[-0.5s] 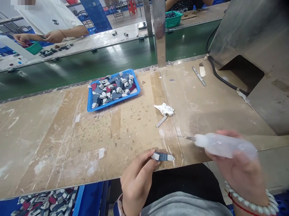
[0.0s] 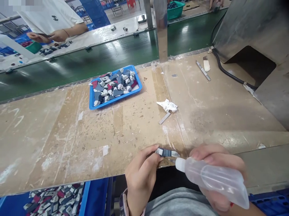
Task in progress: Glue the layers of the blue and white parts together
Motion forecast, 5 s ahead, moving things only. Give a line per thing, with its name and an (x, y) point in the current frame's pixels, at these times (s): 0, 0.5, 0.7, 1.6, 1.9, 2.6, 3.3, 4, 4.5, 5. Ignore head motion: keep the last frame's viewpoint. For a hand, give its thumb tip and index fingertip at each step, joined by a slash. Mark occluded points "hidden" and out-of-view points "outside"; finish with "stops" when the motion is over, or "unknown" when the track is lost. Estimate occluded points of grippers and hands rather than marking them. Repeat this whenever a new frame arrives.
translucent glue bottle with needle tip: (212, 179) (197, 182) (197, 181) (219, 174) (217, 165) (212, 156) (208, 167) (246, 156) (220, 123) (218, 124)
blue, white and maroon layered part: (167, 153) (167, 153) (167, 153) (160, 150) (163, 152) (163, 150) (161, 151) (163, 154) (157, 193) outside
left hand: (155, 156)/(160, 160) (157, 155)/(161, 160) (157, 156)/(161, 160) (156, 162)/(161, 157) (160, 166)/(164, 161) (159, 158)/(160, 163) (155, 157)/(160, 159) (161, 162)/(160, 154) (146, 200)/(139, 177) outside/(150, 185)
right hand: (217, 200)/(209, 165) (196, 194)/(198, 164) (197, 198)/(197, 164) (227, 191)/(214, 157) (210, 172)/(205, 150) (192, 159)/(193, 146) (190, 174)/(190, 153) (257, 153)/(233, 139) (215, 131)/(236, 116) (227, 203)/(232, 162)

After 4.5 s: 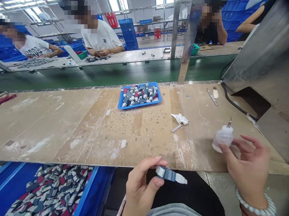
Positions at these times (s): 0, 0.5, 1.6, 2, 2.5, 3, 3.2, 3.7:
blue, white and maroon layered part: (171, 175) (172, 194) (186, 204) (186, 208) (184, 213) (184, 210) (186, 198) (186, 189)
left hand: (161, 180)/(159, 161) (162, 187)/(166, 168) (176, 206)/(179, 193) (175, 213)/(178, 199) outside/(172, 204) outside/(170, 202) outside/(176, 199) (175, 195)/(177, 170)
right hand: (219, 145)/(238, 137) (225, 198)/(231, 168) (177, 206)/(176, 187) (180, 210)/(176, 192) (170, 215)/(172, 196) (168, 214)/(169, 200) (177, 210)/(172, 206) (189, 185)/(176, 195)

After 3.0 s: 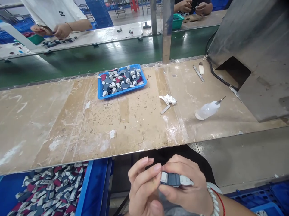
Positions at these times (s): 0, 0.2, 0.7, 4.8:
blue, white and maroon layered part: (175, 179) (177, 169) (176, 162) (236, 173)
left hand: (155, 204)/(162, 177) (169, 194)/(168, 172) (166, 169)/(166, 148) unknown
right hand: (161, 187)/(160, 175) (168, 182)/(165, 179) (179, 158)/(168, 169) (221, 195)/(214, 178)

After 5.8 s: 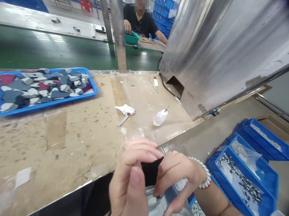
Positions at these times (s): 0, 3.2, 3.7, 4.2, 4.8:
blue, white and maroon layered part: (174, 191) (144, 188) (137, 192) (136, 188) (138, 180)
left hand: (130, 175)/(152, 171) (105, 163)/(121, 178) (82, 171)/(100, 193) (81, 168)/(94, 195) (67, 191)/(99, 207)
right hand: outside/(161, 201) (138, 196)/(132, 191) (131, 201)/(126, 200) (125, 203)/(126, 198) (127, 192)/(128, 190)

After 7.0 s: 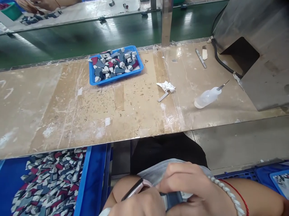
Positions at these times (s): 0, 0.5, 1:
blue, white and maroon layered part: (175, 199) (174, 198) (173, 175)
right hand: outside/(159, 198) outside/(157, 195) (162, 201)/(162, 159)

